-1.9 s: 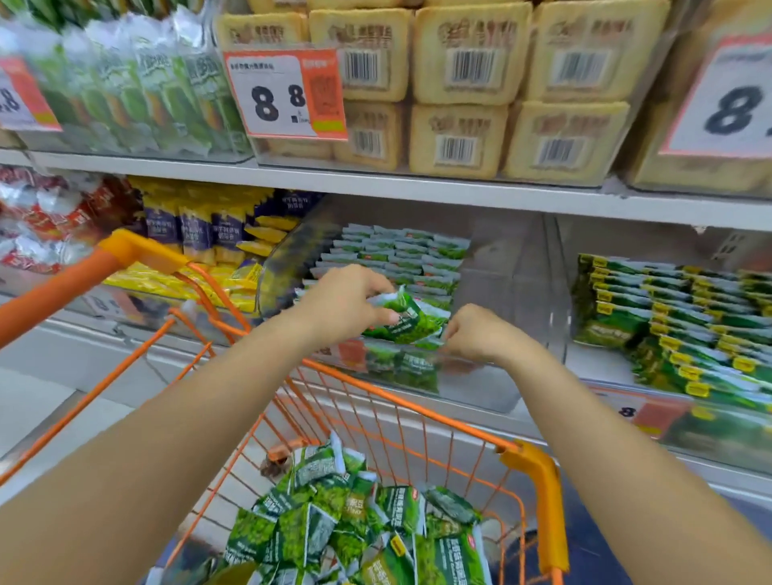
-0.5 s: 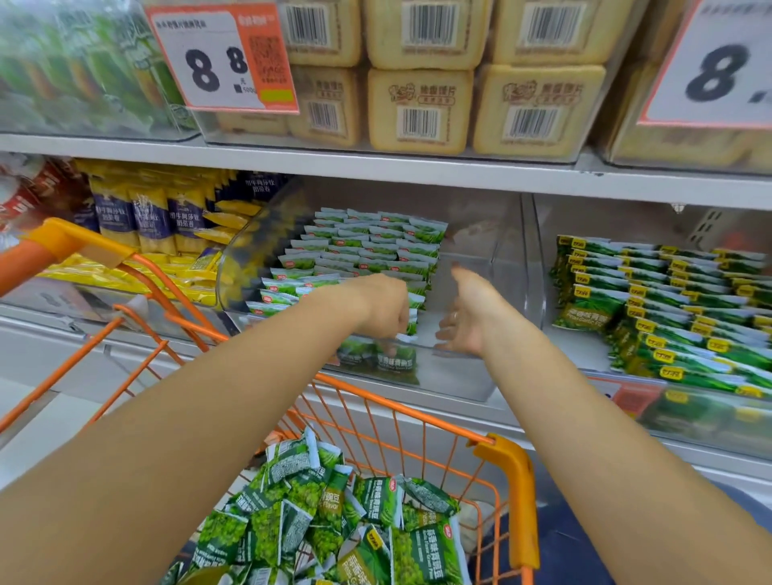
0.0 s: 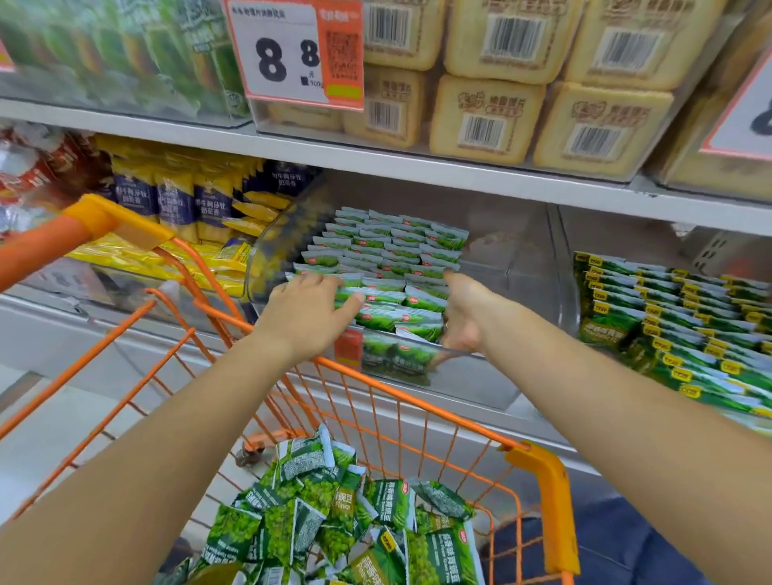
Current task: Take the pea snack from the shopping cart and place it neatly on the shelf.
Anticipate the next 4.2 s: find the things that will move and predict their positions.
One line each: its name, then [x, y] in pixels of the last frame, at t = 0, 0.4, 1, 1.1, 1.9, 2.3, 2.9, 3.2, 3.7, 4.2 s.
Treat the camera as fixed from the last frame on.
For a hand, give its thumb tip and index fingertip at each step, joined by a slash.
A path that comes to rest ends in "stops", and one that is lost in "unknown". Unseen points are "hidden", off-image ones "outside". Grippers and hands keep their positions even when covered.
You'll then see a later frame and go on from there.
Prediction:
green pea packet with white edges: hidden hidden hidden hidden [285, 484] [318, 394] [483, 268] [479, 256] [473, 251] [471, 244]
left hand: [362, 292]/[342, 278] [359, 292]/[342, 285] [344, 270]/[338, 259] [322, 287]/[327, 273] [262, 432]/[250, 450] [322, 367]/[333, 375] [379, 312]/[361, 298] [378, 317]/[357, 314] stops
right hand: [441, 267]/[445, 302] [466, 274]/[441, 284] [435, 248]/[446, 240] [412, 281]/[398, 268] [291, 483]/[294, 465] [329, 395]/[335, 381] [489, 271]/[484, 265] [489, 260]/[488, 266] [489, 260]/[489, 254] [482, 260]/[489, 240]

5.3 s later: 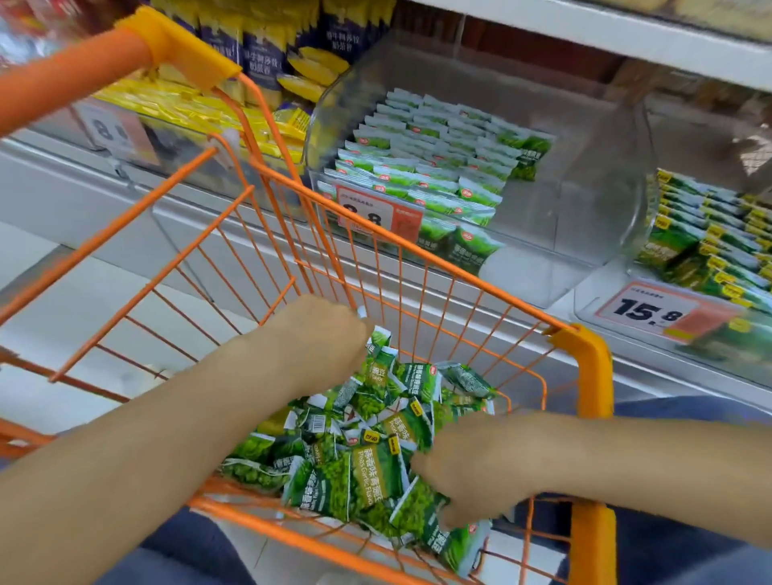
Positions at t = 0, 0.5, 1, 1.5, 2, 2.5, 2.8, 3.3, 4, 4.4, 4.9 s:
green pea packet with white edges: hidden [408, 440] [422, 272] [567, 148] [536, 158] [534, 157] [536, 159] [541, 152] [533, 167] stops
green and gold pea packet with yellow tag: [275, 422] [275, 422] [275, 422] [275, 422] [275, 422] [275, 422] [275, 422] [275, 422] [275, 422] [269, 404] [421, 296]

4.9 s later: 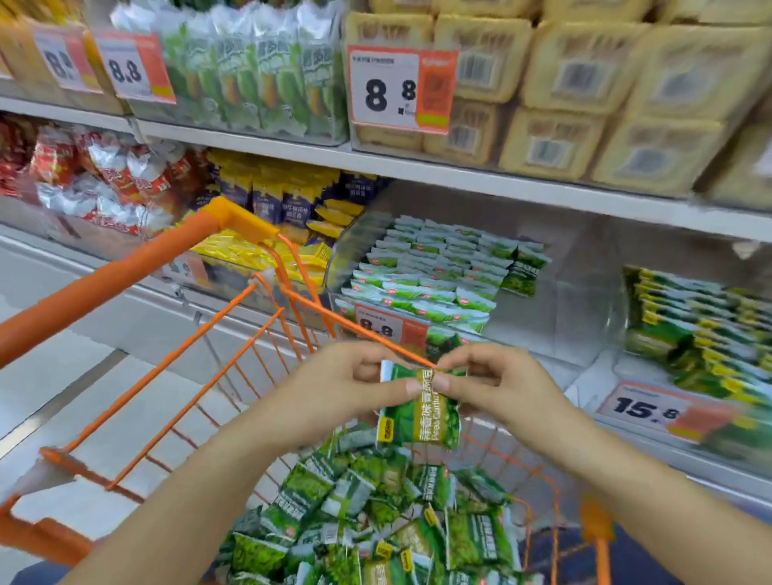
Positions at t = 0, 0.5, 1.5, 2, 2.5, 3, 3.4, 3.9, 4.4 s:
green and gold pea packet with yellow tag: [417, 406] [690, 311] [658, 348] [660, 349] [668, 348] [668, 348] [668, 348] [668, 348] hidden
green and gold pea packet with yellow tag: [388, 571] [388, 571] [388, 571] [388, 571] [388, 571] [388, 571] [393, 541] [499, 431] [683, 343]
left hand: [422, 379]/[417, 382] [688, 325]/[670, 319] [657, 363]/[634, 348] [639, 353]/[626, 350] [642, 353]/[635, 355] [369, 483]/[356, 463] [377, 449]/[352, 446] [512, 419]/[491, 420] [588, 357]/[545, 350]
right hand: [430, 380]/[433, 376] [736, 330]/[723, 328] [744, 350]/[744, 346] [748, 347]/[747, 345] [682, 336]/[652, 332] [416, 544]/[413, 506] [382, 514]/[388, 504] [491, 399]/[488, 370] [695, 334]/[704, 318]

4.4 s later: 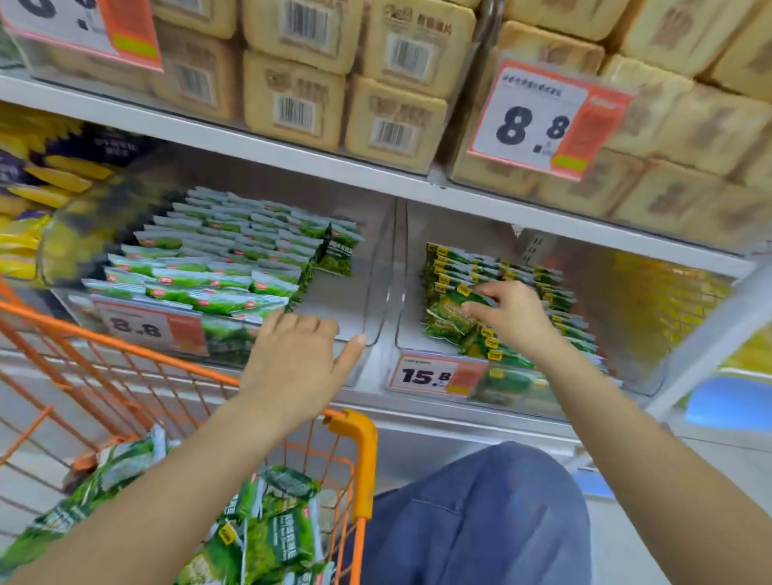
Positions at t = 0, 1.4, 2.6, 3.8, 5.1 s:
green and gold pea packet with yellow tag: [456, 311] [426, 335] hidden hidden hidden
green and gold pea packet with yellow tag: hidden [189, 563] [449, 327] [448, 332] [420, 337]
left hand: [363, 337]/[339, 333] [189, 518]/[194, 529] [341, 359]/[342, 304] [343, 359]/[346, 318] [117, 435]/[103, 458]
right hand: [462, 303]/[471, 288] [193, 516]/[199, 462] [442, 334]/[456, 307] [441, 315]/[450, 302] [75, 536]/[112, 473]

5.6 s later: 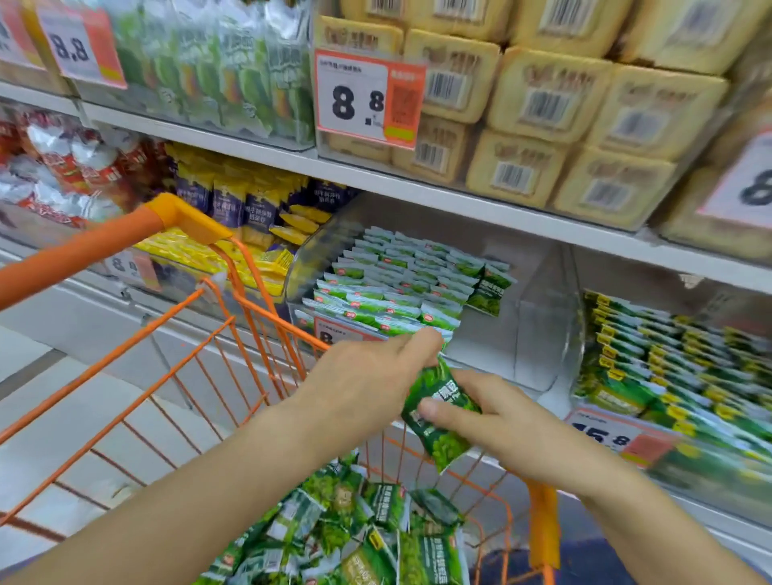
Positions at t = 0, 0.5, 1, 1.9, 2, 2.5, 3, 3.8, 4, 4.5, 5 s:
green pea packet with white edges: [440, 413] [477, 345] [465, 353] [497, 286] [495, 285] [491, 283] [484, 292] [480, 298] stops
green pea packet with white edges: hidden hidden hidden hidden hidden hidden [306, 448] [316, 449] [317, 461] [357, 398] [430, 327]
left hand: [408, 369]/[420, 355] [392, 332]/[378, 294] [386, 335]/[379, 312] [382, 337]/[374, 338] [381, 338]/[373, 340] [381, 337]/[377, 339] [386, 325]/[387, 304] [306, 478]/[297, 449] [309, 471]/[313, 447] [355, 376]/[315, 407] [417, 316]/[421, 321]
right hand: [411, 399]/[424, 406] [468, 332]/[473, 321] [465, 339]/[467, 343] [498, 287]/[519, 287] [486, 291]/[499, 295] [482, 299]/[492, 285] [478, 279]/[503, 263] [375, 424]/[357, 397] [364, 423]/[351, 400] [373, 394]/[381, 379] [438, 332]/[438, 313]

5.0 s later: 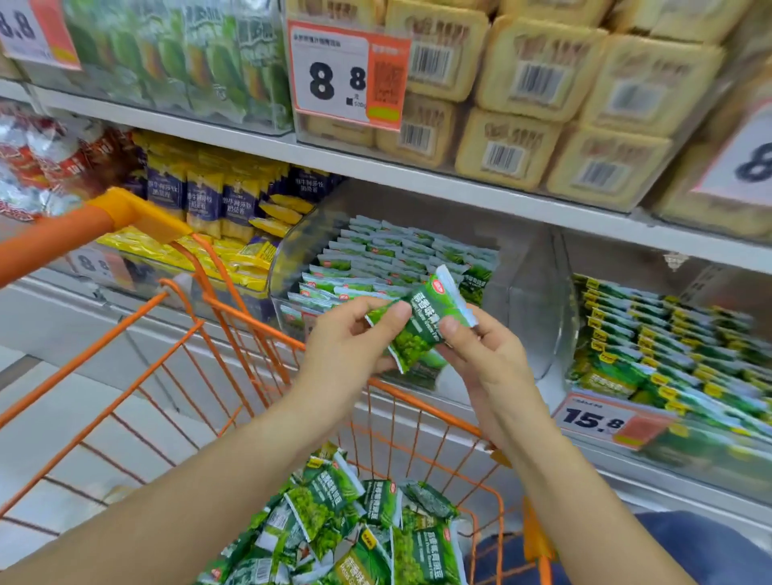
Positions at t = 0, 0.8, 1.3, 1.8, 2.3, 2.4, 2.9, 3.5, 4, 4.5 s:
green pea packet with white edges: [422, 318] [481, 284] [477, 292] [472, 291] [472, 289] [472, 288] [470, 287] [467, 307] stops
green pea packet with white edges: [426, 555] [426, 555] [426, 555] [426, 555] [426, 555] [426, 555] [426, 555] [426, 555] [428, 558] [347, 400]
left hand: [408, 307]/[413, 313] [420, 340]/[397, 326] [406, 342]/[391, 341] [406, 342]/[391, 341] [406, 342]/[392, 343] [407, 343]/[393, 344] [413, 339]/[401, 330] [312, 477]/[310, 450] [304, 467]/[302, 452] [303, 364]/[324, 383]
right hand: [430, 323]/[430, 304] [495, 285]/[485, 284] [499, 294]/[489, 298] [477, 296]/[481, 298] [476, 295]/[481, 291] [478, 298]/[483, 292] [480, 279]/[512, 281] [379, 536]/[352, 518] [417, 551]/[414, 532] [374, 408]/[386, 420]

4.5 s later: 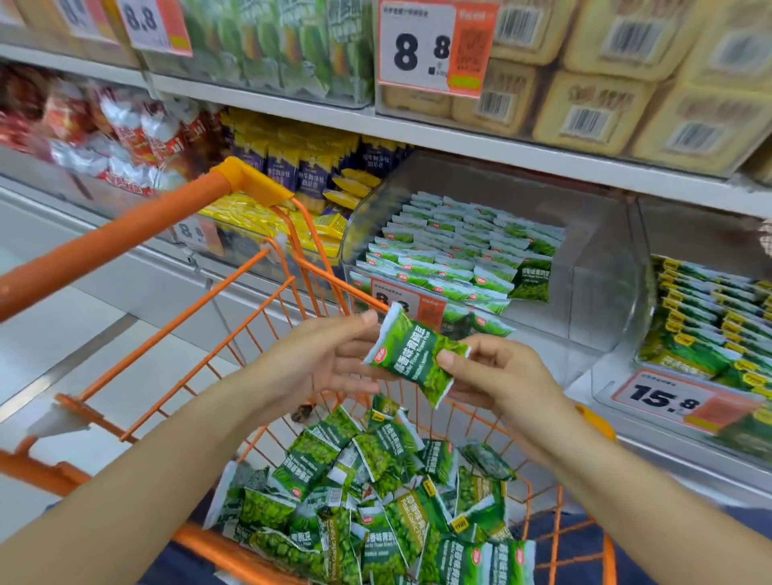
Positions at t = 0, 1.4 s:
green pea packet with white edges: [416, 355] [537, 279]
left hand: [381, 317]/[395, 338] [438, 308]/[432, 283]
right hand: [444, 360]/[453, 374] [537, 263]/[544, 265]

